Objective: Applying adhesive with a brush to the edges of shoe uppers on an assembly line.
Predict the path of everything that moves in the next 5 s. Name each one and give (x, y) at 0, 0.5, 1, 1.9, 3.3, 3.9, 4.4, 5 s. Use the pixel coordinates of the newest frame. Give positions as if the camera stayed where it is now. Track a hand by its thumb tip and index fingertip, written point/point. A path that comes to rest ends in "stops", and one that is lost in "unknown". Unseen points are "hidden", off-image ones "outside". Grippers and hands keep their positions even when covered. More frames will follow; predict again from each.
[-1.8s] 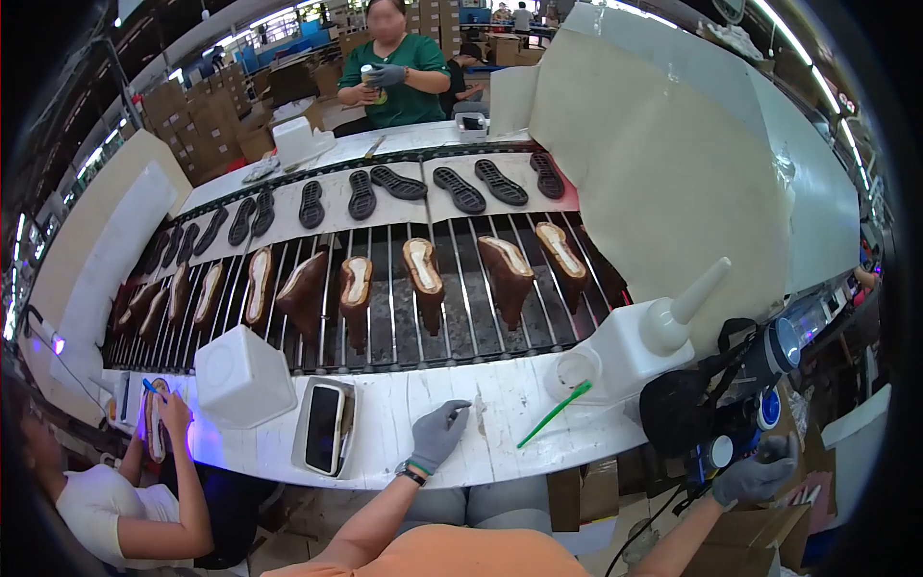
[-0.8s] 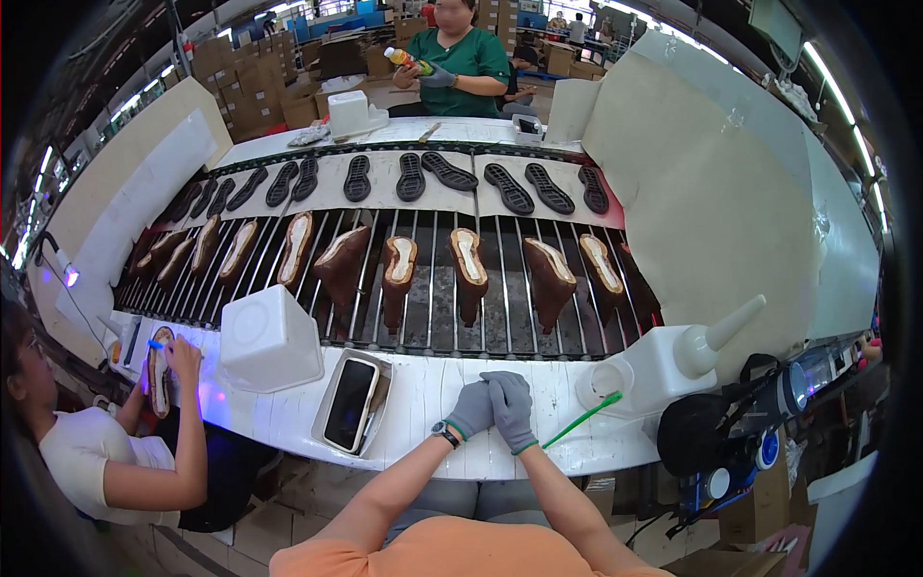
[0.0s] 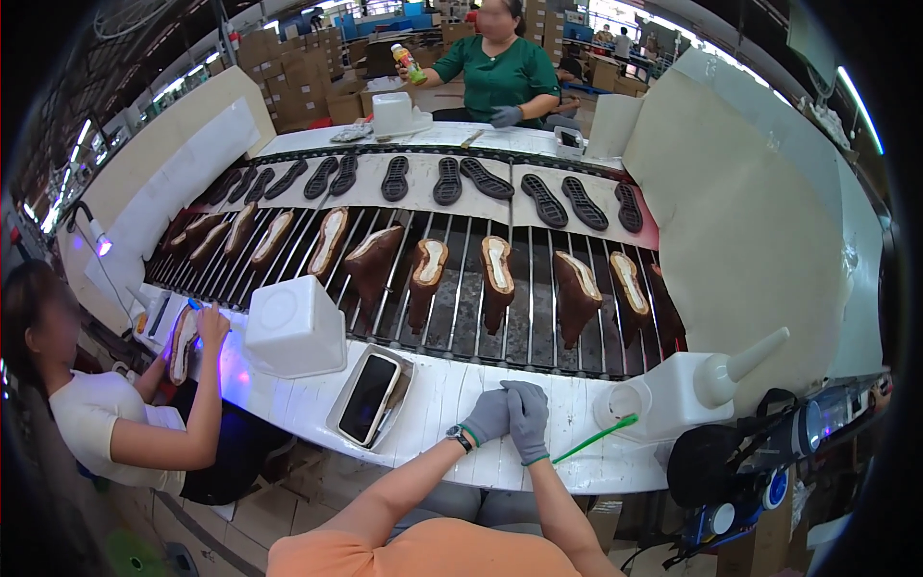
left hand: (516, 413)/(514, 408) (521, 412)/(518, 407) (506, 223)/(487, 206) (469, 258)/(446, 239) (526, 387)/(528, 378) stops
right hand: (512, 393)/(506, 385) (517, 390)/(511, 384) (535, 384)/(537, 368) (529, 386)/(531, 371) (502, 401)/(510, 383) stops

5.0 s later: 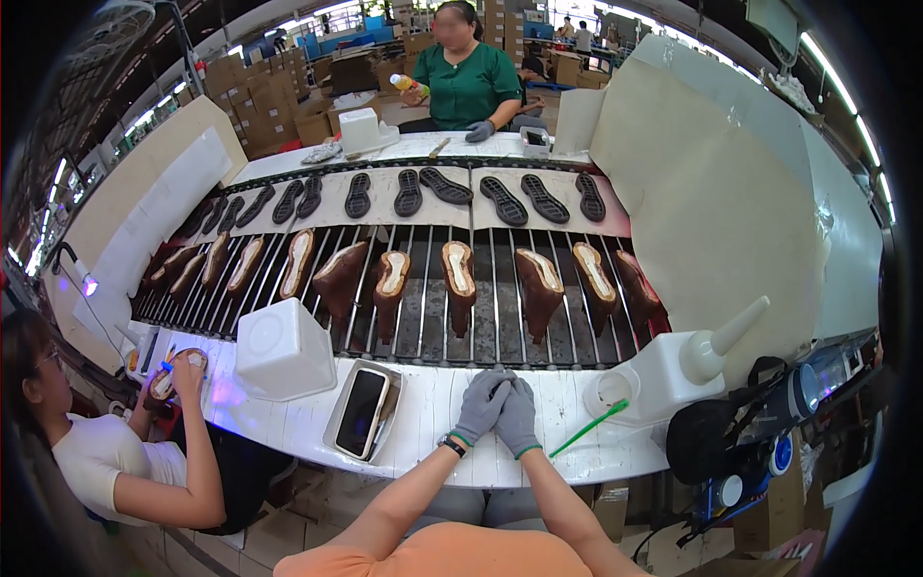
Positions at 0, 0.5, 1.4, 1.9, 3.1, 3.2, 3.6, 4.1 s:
left hand: (506, 385)/(509, 377) (507, 387)/(510, 378) (506, 386)/(511, 379) (616, 441)/(633, 382) (510, 255)/(501, 225) (496, 258)/(485, 232) (514, 351)/(510, 318) (574, 403)/(605, 344)

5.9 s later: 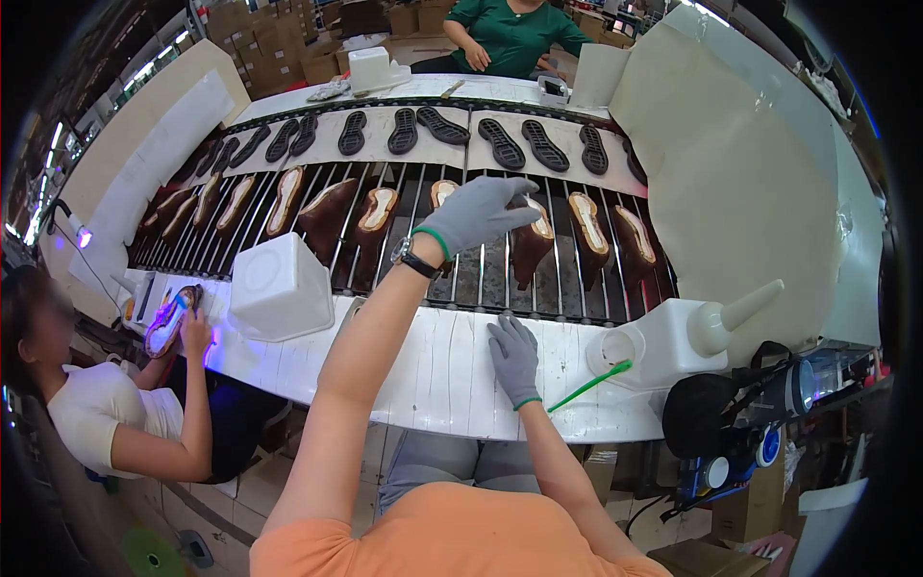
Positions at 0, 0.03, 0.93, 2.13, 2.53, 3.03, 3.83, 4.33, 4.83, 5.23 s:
left hand: (533, 217)/(530, 192) (532, 222)/(529, 198) (522, 342)/(526, 335) (682, 268)/(663, 240) (569, 355)/(550, 360) (567, 366)/(557, 339) (625, 464)/(642, 439) (624, 471)/(641, 416) (575, 267)/(563, 220) (619, 567)/(741, 372)

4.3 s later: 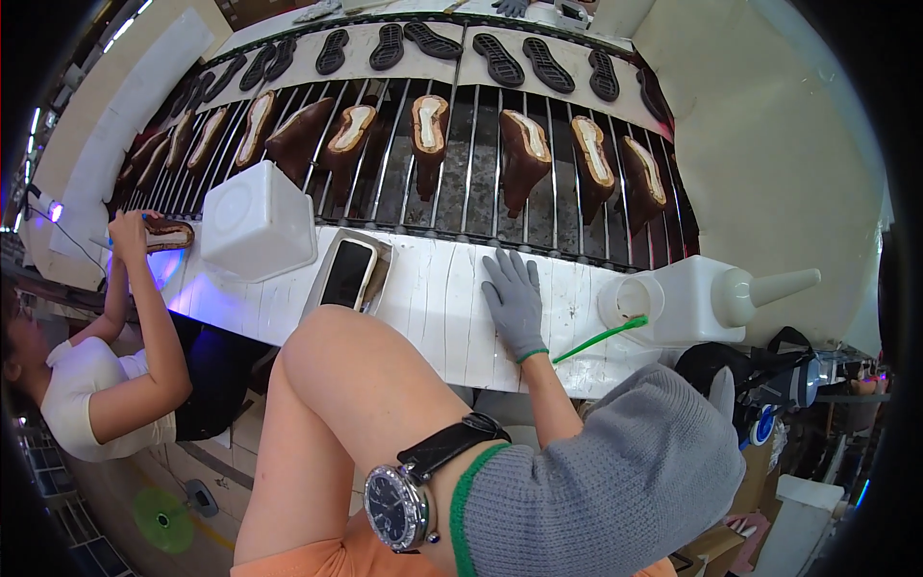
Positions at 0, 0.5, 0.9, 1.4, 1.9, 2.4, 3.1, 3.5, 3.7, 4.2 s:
left hand: (625, 487)/(656, 416) (589, 203)/(576, 141) outside/(834, 485) unknown
right hand: (488, 285)/(490, 259) (487, 286)/(489, 261) (486, 285)/(488, 262) (490, 285)/(491, 262) (492, 286)/(493, 262) (494, 285)/(495, 262) (501, 263)/(494, 239) (653, 20)/(650, 23) (430, 369)/(350, 280) (292, 422)/(243, 371)

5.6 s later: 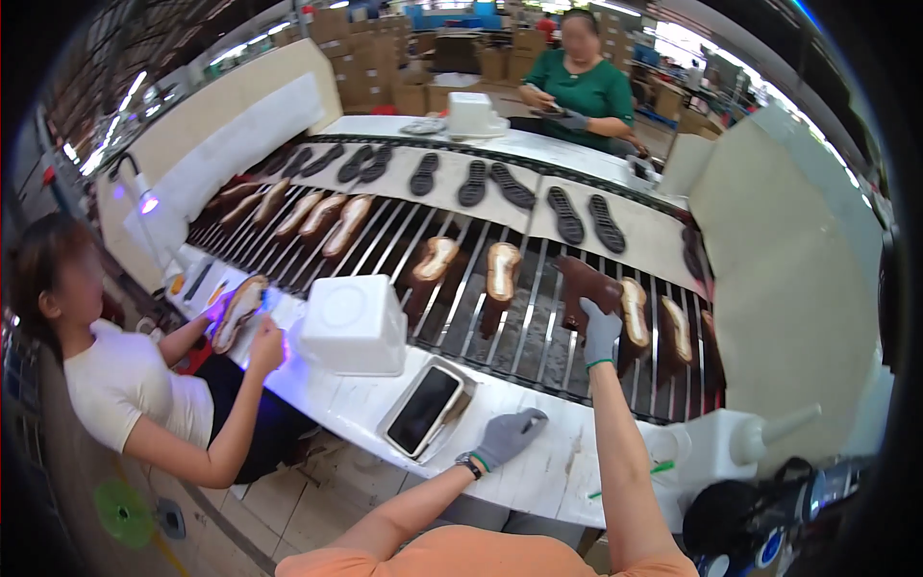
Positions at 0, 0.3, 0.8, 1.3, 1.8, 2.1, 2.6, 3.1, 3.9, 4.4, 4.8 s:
brown boot upper: (587, 290) (574, 382) (507, 445) (508, 468) (509, 469) (519, 473) (539, 486) stops
green toothbrush: (636, 477) (636, 477) (635, 479) (667, 474) (668, 467) (664, 469) (617, 469) (576, 494) (601, 448) (601, 447) (571, 494)
left hand: (542, 424)/(539, 415) (538, 404)/(542, 378) (512, 456)/(498, 423) (504, 480)/(489, 446) (503, 478)/(494, 447) (510, 485)/(501, 451) (519, 482)/(528, 463) (538, 496)/(522, 460) (543, 497)/(531, 475) (542, 499)/(522, 476) (544, 502)/(525, 469)
right hand: (583, 303)/(590, 297) (595, 421)/(596, 394) (618, 485)/(624, 481) (655, 485)/(658, 476) (667, 475)/(668, 481) (665, 479)/(662, 478) (620, 488)/(613, 479) (576, 512)/(580, 496) (605, 463)/(608, 454) (606, 461)/(609, 452) (577, 508)/(578, 498)

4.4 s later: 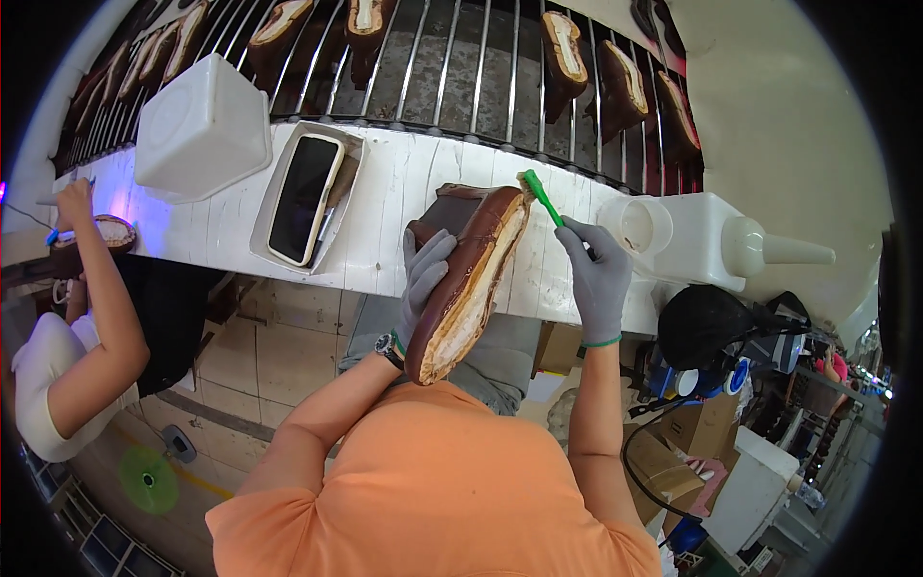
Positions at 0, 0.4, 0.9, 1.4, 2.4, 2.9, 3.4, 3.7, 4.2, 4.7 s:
brown boot upper: (466, 280) (464, 282) (469, 286) (484, 280) (488, 201) (456, 190) (437, 253) (510, 247) (537, 250) (547, 267)
green toothbrush: (554, 213) (519, 287) (502, 342) (525, 312) (652, 207) (635, 250) (630, 256) (688, 190) (605, 288) (628, 228)
left hand: (481, 291)/(442, 263) (484, 295)/(445, 252) (484, 301)/(469, 235) (487, 330)/(515, 239) (466, 250)/(494, 181) (421, 181)/(442, 170) (426, 210)/(476, 225) (496, 192)/(523, 196) (537, 212)/(535, 169) (556, 270)/(532, 171)
right hand: (562, 235)/(564, 222) (531, 306)/(529, 290) (520, 359)/(519, 337) (544, 326)/(552, 303) (660, 246)/(664, 227) (634, 265)/(641, 262) (637, 267)/(623, 250) (681, 218)/(673, 194) (621, 308)/(627, 280) (640, 255)/(648, 229)

